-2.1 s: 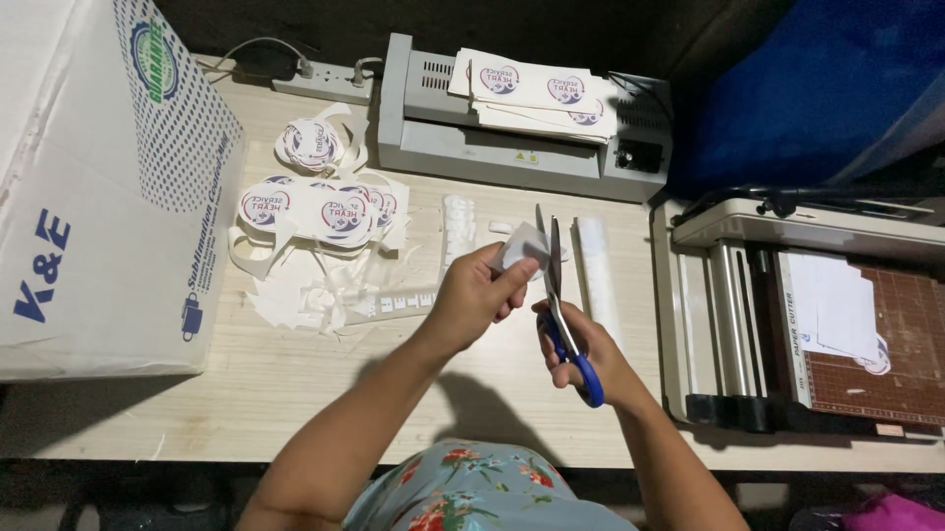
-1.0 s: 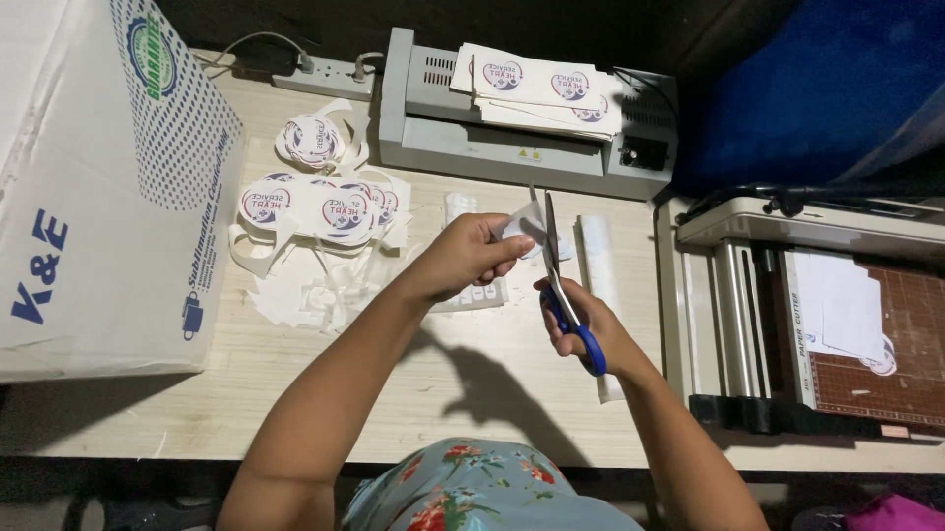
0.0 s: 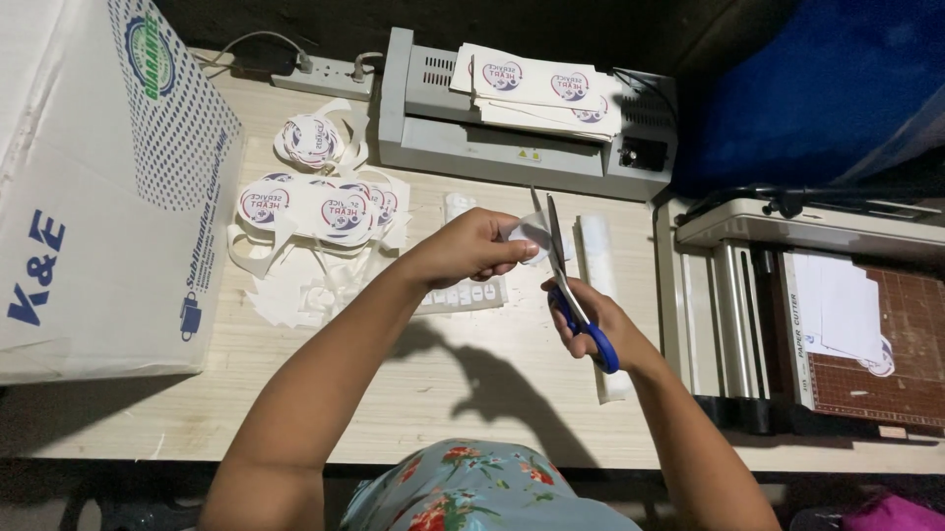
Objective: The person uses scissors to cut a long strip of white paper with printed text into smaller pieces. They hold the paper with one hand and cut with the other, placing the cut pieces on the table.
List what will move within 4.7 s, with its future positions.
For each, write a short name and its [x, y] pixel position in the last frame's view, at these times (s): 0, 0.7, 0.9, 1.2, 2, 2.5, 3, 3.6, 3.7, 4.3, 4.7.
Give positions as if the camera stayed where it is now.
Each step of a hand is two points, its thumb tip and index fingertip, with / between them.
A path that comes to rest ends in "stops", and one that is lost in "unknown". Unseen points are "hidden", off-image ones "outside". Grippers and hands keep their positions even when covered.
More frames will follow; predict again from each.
blue-handled scissors: [564, 285] [557, 281] [565, 284] [570, 286] [538, 285] [546, 300] [550, 304] [556, 305] [558, 306] [554, 307] [562, 304]
small white paper piece: [530, 239] [531, 240] [529, 243] [526, 247] [513, 230] [520, 245] [523, 245] [526, 250] [526, 251] [528, 257] [530, 262]
left hand: [534, 247]/[525, 261] [535, 246]/[518, 259] [531, 251]/[518, 261] [527, 259]/[515, 267] [526, 231]/[526, 248] [530, 251]/[532, 265] [535, 253]/[536, 271] [536, 259]/[535, 274] [537, 262]/[527, 280] [540, 265]/[527, 284] [540, 275]/[537, 289]
right hand: [578, 348]/[544, 288] [577, 340]/[533, 289] [577, 347]/[547, 291] [584, 358]/[557, 297] [551, 346]/[515, 290] [564, 378]/[518, 296] [562, 377]/[524, 303] [565, 371]/[533, 300] [567, 379]/[534, 304] [568, 376]/[527, 307] [589, 385]/[539, 306]

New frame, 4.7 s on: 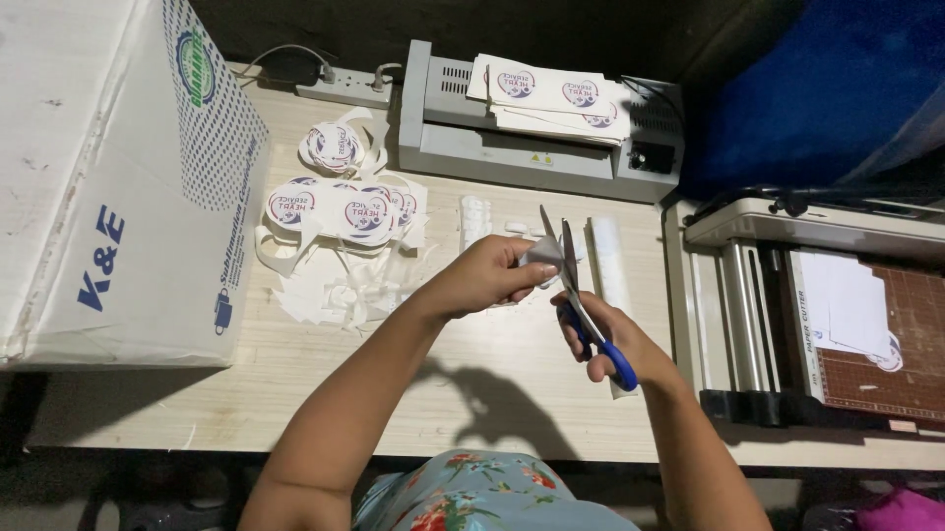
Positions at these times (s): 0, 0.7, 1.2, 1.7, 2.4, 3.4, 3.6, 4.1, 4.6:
blue-handled scissors: [573, 298] [573, 300] [570, 300] [575, 282] [581, 261] [579, 255] [569, 255] [565, 267] [585, 267]
small white paper piece: [542, 257] [542, 257] [542, 258] [544, 245] [553, 229] [548, 211] [542, 212] [539, 215] [556, 222]
left hand: [551, 269]/[549, 283] [550, 270]/[554, 280] [554, 264]/[542, 284] [555, 254]/[547, 267] [564, 240]/[550, 255] [563, 224]/[547, 238] [555, 215]/[553, 219] [543, 215]/[547, 231] [559, 228]/[558, 242]
right hand: [601, 374]/[550, 301] [595, 374]/[549, 303] [585, 366]/[543, 307] [590, 351]/[553, 287] [613, 329]/[559, 270] [588, 315]/[558, 263] [583, 314]/[547, 267] [589, 328]/[540, 276] [610, 333]/[554, 265]

